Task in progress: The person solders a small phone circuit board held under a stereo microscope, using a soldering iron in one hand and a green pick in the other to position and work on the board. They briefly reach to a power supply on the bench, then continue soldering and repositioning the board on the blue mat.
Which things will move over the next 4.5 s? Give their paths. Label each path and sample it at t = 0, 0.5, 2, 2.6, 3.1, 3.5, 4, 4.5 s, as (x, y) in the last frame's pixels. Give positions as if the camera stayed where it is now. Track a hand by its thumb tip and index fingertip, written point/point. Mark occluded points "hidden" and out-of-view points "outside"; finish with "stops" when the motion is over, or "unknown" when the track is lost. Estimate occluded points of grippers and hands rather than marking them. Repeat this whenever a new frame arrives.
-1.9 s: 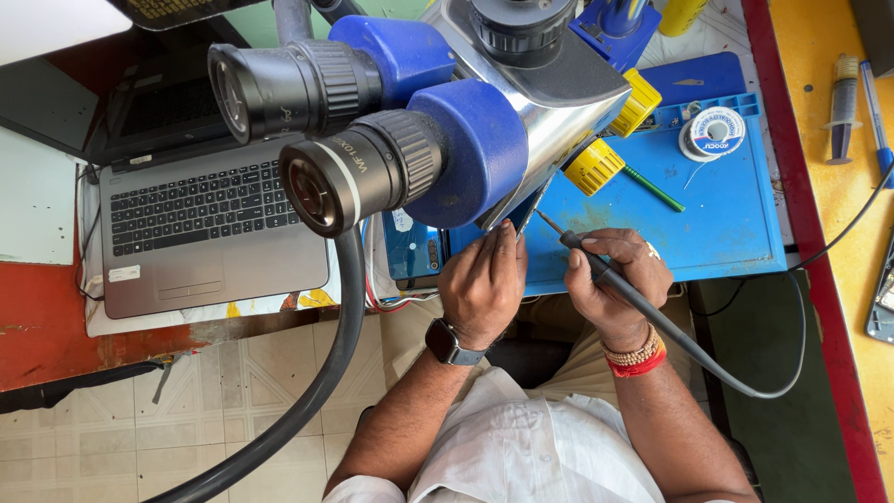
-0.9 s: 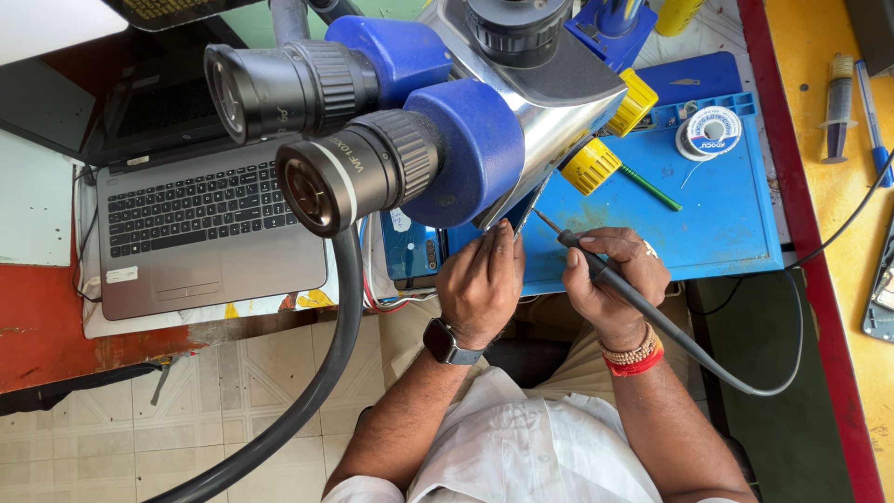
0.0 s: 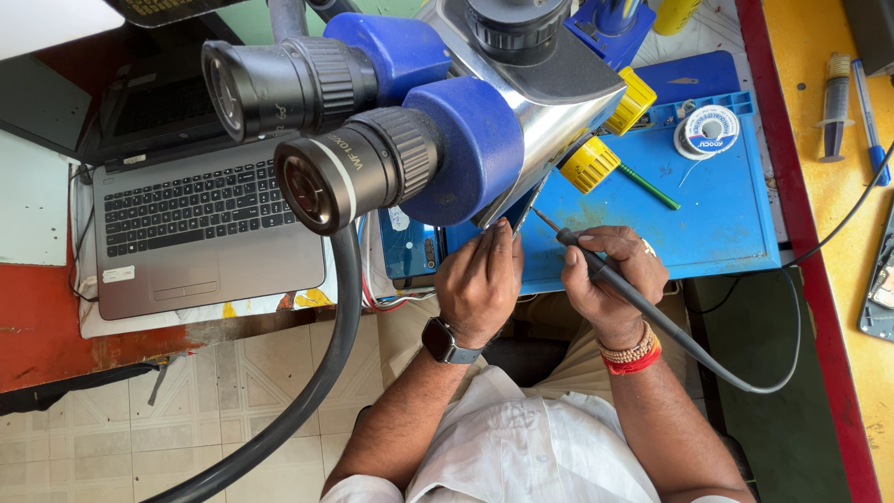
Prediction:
gray soldering iron: (613, 278) (614, 278) (613, 279) (613, 278) (614, 279) (630, 281) (665, 300) (671, 296)
right hand: (568, 243)/(590, 242) (571, 243)/(591, 241) (570, 243)/(592, 242) (569, 240)/(592, 241) (569, 241)/(591, 242) (588, 249)/(611, 246) (634, 270)/(646, 281) (643, 267)/(649, 281)

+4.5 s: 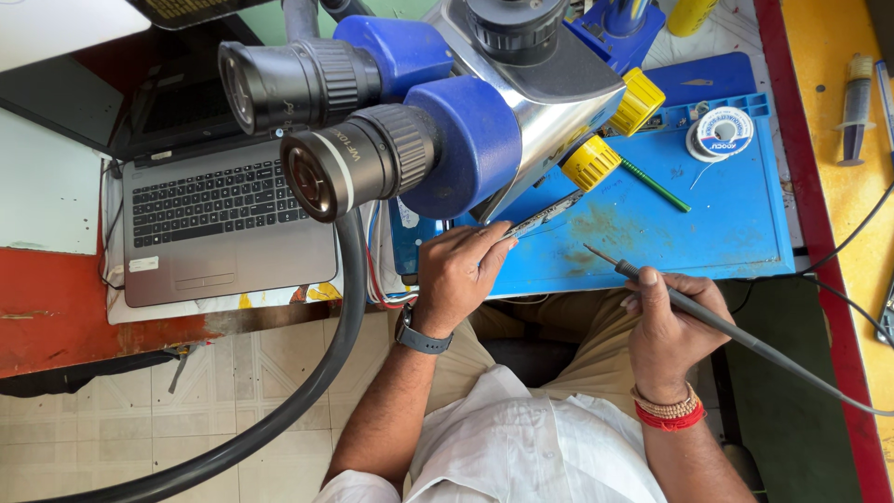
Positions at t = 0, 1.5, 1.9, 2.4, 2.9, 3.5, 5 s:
gray soldering iron: (679, 299) (690, 308) (696, 311) (681, 326) (720, 305) (725, 293) (682, 205)
thin opened phone with circuit board: (532, 221) (551, 237) (549, 233) (532, 224) (538, 232) (547, 232) (552, 232)
left hand: (511, 239)/(506, 223) (528, 262)/(531, 249) (524, 254)/(523, 235) (509, 244)/(505, 230) (513, 248)/(508, 232) (509, 244)/(541, 228) (527, 250)/(522, 232)
right hand: (651, 268)/(657, 283) (665, 270)/(667, 292) (666, 273)/(671, 296) (635, 291)/(654, 294) (672, 292)/(697, 278) (685, 257)/(701, 271) (660, 193)/(671, 182)

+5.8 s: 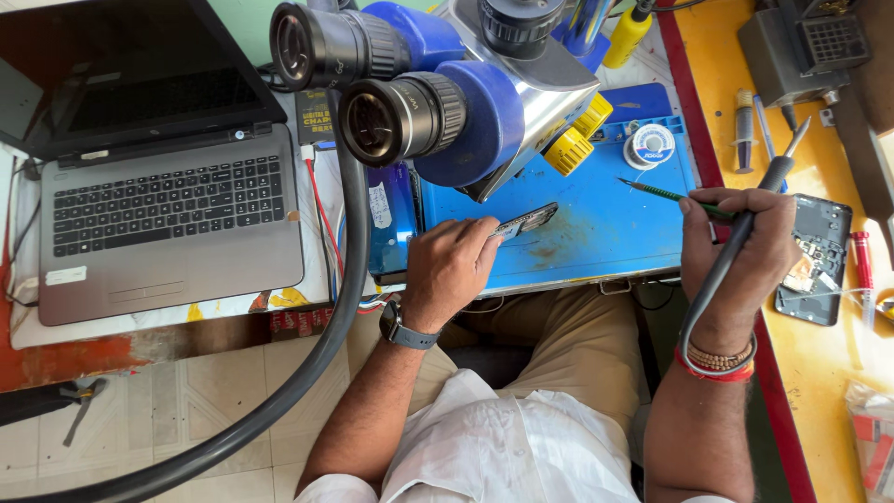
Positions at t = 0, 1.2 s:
gray soldering iron: (746, 224) (698, 253)
green pick: (682, 200) (689, 240)
right hand: (690, 202)/(728, 212) (651, 231)/(678, 234)

